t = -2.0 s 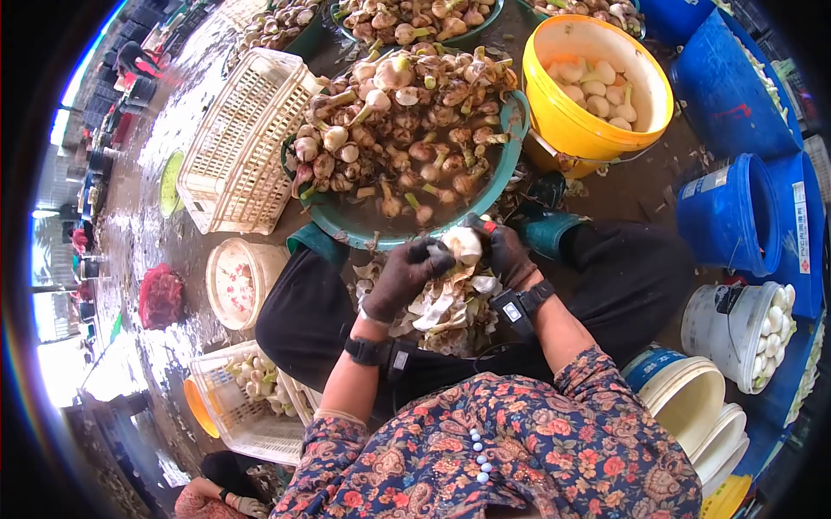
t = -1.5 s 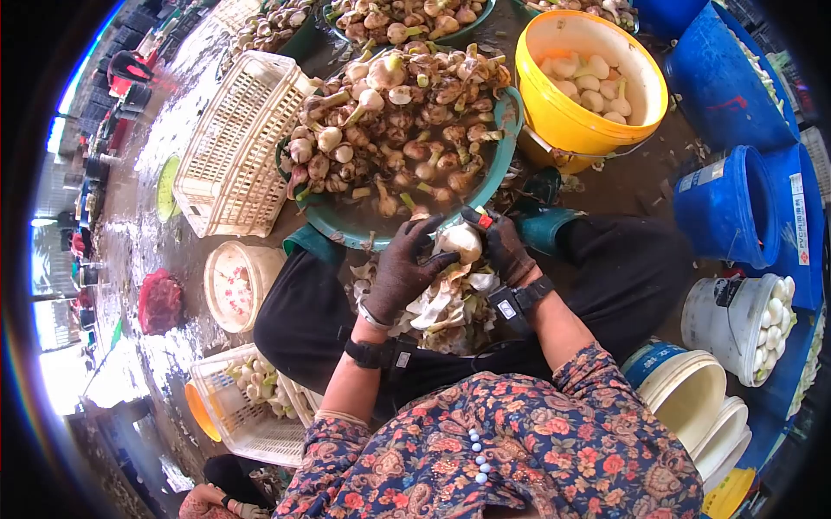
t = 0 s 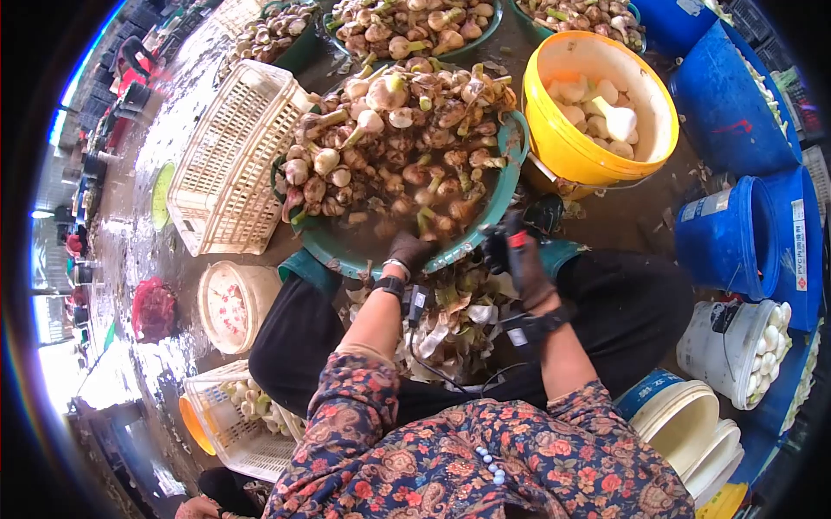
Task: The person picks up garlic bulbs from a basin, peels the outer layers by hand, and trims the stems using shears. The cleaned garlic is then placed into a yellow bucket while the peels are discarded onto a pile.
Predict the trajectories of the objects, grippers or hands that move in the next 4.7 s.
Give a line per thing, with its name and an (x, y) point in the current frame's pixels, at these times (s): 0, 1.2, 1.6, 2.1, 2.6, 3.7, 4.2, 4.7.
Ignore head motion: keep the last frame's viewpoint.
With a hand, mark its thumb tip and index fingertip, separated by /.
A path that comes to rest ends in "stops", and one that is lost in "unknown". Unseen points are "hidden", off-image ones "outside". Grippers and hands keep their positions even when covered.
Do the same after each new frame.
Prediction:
small cutter with red band: (517, 239) (460, 279) (470, 304) (451, 295) (507, 240) (477, 264) (463, 280) (473, 278)
garlic bulb with green stem: hidden (444, 295) (433, 289) (422, 286) (485, 264) (474, 300) (474, 307) (465, 307)
left hand: (441, 241)/(422, 243) (445, 301)/(441, 270) (419, 283)/(430, 282) (416, 284)/(422, 285) (427, 269)/(408, 264) (452, 303)/(443, 277) (437, 301)/(434, 281) (407, 282)/(400, 260)
right hand: (513, 218)/(491, 234) (444, 294)/(454, 271) (449, 304)/(431, 275) (438, 291)/(436, 274) (504, 226)/(483, 240) (454, 286)/(453, 260) (454, 283)/(444, 282) (449, 309)/(438, 278)

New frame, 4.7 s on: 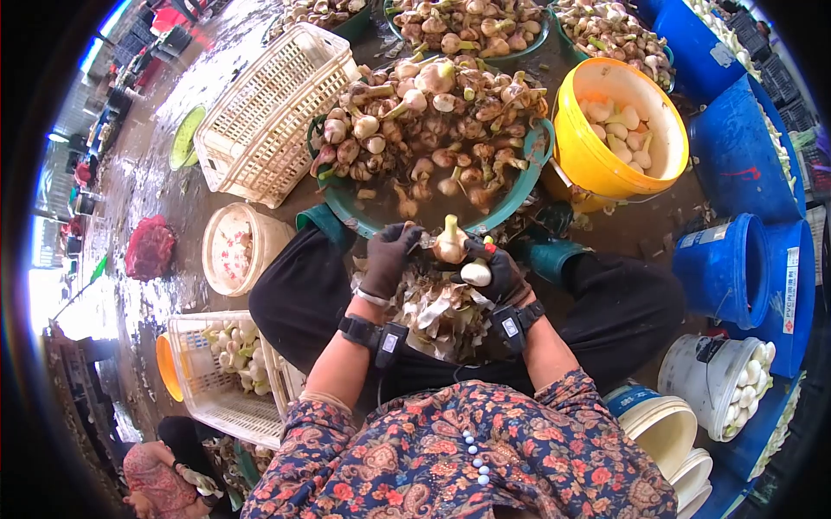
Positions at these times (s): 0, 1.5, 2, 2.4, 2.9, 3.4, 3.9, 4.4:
small cutter with red band: (488, 248) (470, 259) (448, 275) (487, 239) (485, 242) (481, 240) (505, 237) (489, 239)
garlic bulb with pale stem: (451, 244) (453, 263) (429, 247) (457, 243) (458, 254) (454, 249) (481, 237) (460, 247)
left hand: (425, 243)/(421, 224) (443, 263)/(439, 247) (426, 236)/(433, 240) (436, 281)/(437, 264) (445, 284)/(442, 274) (453, 254)/(440, 240) (404, 271)/(405, 273) (442, 248)/(448, 248)
right hand: (461, 274)/(457, 242) (457, 277)/(449, 249) (447, 275)/(441, 246) (480, 236)/(475, 232) (475, 237)/(471, 237) (471, 235)/(470, 231) (473, 256)/(470, 237) (459, 263)/(459, 237)

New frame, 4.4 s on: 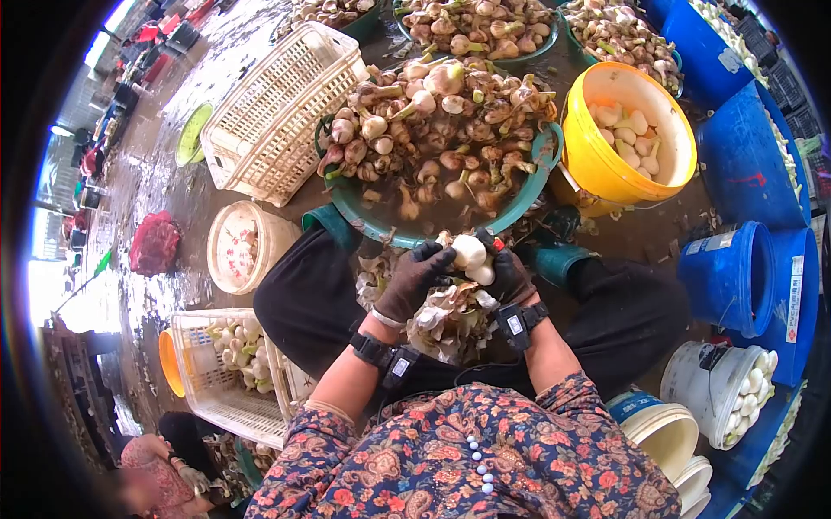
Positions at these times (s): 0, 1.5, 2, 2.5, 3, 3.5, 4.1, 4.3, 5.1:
small cutter with red band: (496, 243) (481, 260) (492, 241) (479, 245) (478, 256) (492, 247) (489, 246) (481, 255) (465, 281)
garlic bulb with green stem: (480, 272) (439, 244) hidden hidden hidden hidden hidden hidden hidden
garlic bulb with pale stem: (467, 250) (418, 229) hidden hidden hidden hidden hidden hidden hidden
garlic bulb with long stem: hidden hidden hidden (463, 243) (455, 261) (448, 246) (475, 260) (465, 261) (446, 253)
left hand: (449, 252)/(455, 251) (394, 219)/(426, 212) (416, 202)/(406, 199) (471, 261)/(463, 233) (463, 282)/(463, 243) (458, 262)/(453, 237) (455, 271)/(463, 257) (449, 254)/(448, 246) (425, 243)/(440, 241)
right hand: (466, 267)/(466, 240) (468, 237)/(476, 218) (486, 221)/(474, 223) (472, 234)/(482, 244) (471, 244)/(473, 258) (485, 234)/(463, 252) (473, 251)/(463, 253) (467, 250)/(455, 249) (455, 278)/(450, 238)

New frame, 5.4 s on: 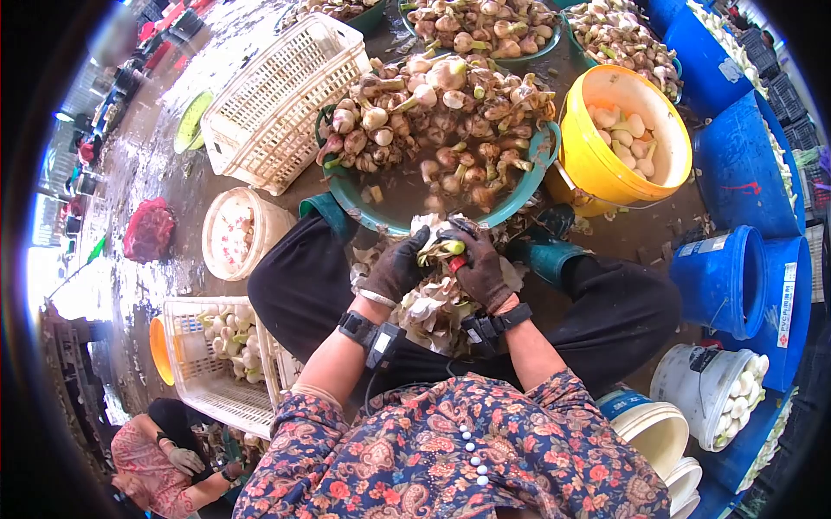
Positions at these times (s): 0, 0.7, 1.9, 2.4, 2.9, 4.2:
small cutter with red band: (456, 263) (524, 226) (487, 237) (486, 238) (464, 259) (487, 222)
garlic bulb with long stem: (443, 241) (498, 229) hidden hidden hidden hidden
garlic bulb: hidden hidden (459, 227) (470, 249) (449, 232) hidden
left hand: (424, 231)/(441, 232) (408, 303)/(415, 290) (468, 244)/(462, 218) (463, 253)/(461, 234) (434, 218)/(448, 220) (481, 231)/(479, 213)
right hand: (452, 259)/(446, 232) (517, 215)/(500, 218) (481, 222)/(474, 230) (477, 227)/(458, 243) (463, 250)/(458, 230) (485, 212)/(490, 222)

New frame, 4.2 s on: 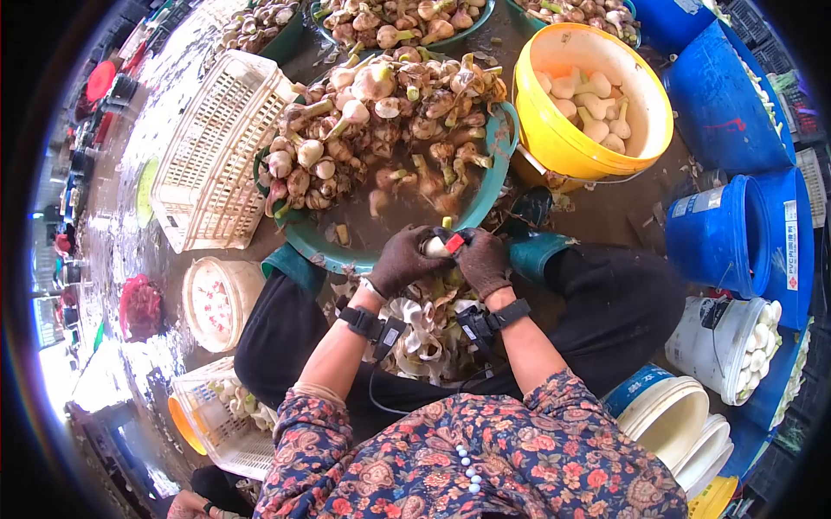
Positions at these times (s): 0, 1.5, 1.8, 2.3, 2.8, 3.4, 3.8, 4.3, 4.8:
small cutter with red band: (453, 243) (452, 270) (486, 243) (502, 231) (400, 153) (440, 247) (477, 264) (458, 276) (462, 294)
small garlic bulb: (435, 247) (426, 273) (458, 254) (473, 227) hidden hidden hidden hidden hidden
garlic bulb: hidden hidden hidden hidden (389, 199) (417, 254) (435, 265) (434, 271) (433, 275)
left hand: (448, 258)/(442, 236) (406, 279)/(413, 270) (412, 362)/(406, 343) (404, 286)/(397, 278) (397, 214)/(399, 204) (428, 267)/(418, 240) (441, 286)/(433, 253) (436, 279)/(435, 273) (410, 267)/(416, 256)
right hand: (449, 234)/(458, 240) (438, 265)/(436, 255) (473, 233)/(456, 241) (493, 217)/(477, 219) (380, 145)/(388, 153) (429, 239)/(438, 242) (463, 251)/(438, 272) (444, 272)/(435, 269) (439, 297)/(426, 261)

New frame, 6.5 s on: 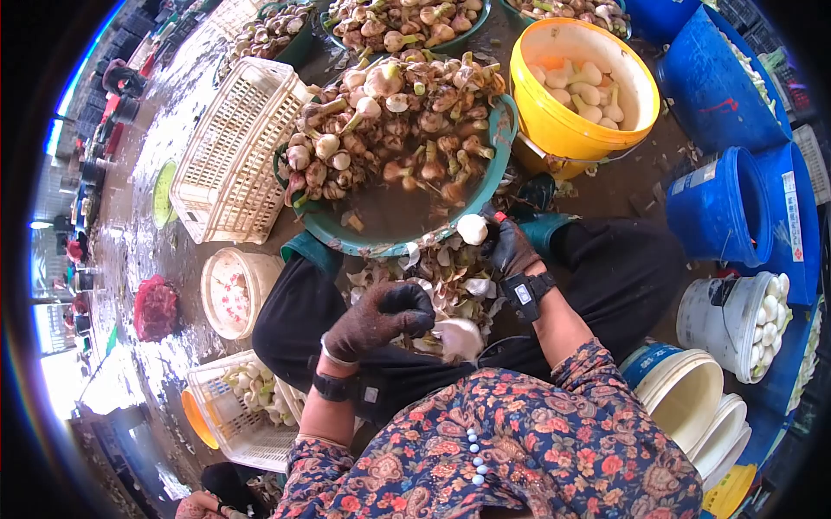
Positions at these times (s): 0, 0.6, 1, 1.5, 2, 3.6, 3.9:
small cutter with red band: (499, 217) (496, 216) (469, 222) (468, 232) (465, 239) (513, 218) (505, 214)
round garlic bulb: hidden hidden hidden (456, 238) (448, 240) (486, 221) (477, 220)
left hand: (433, 316)/(431, 313) (334, 155)/(337, 140) (414, 201)/(415, 194) (472, 248)/(462, 229) (453, 245)/(447, 244) (410, 270)/(404, 273) (446, 265)/(433, 241)
right hand: (484, 208)/(473, 214) (487, 202)/(471, 216) (463, 213)/(459, 228) (466, 227)/(470, 235) (456, 237)/(456, 247) (508, 208)/(485, 205) (494, 205)/(473, 207)

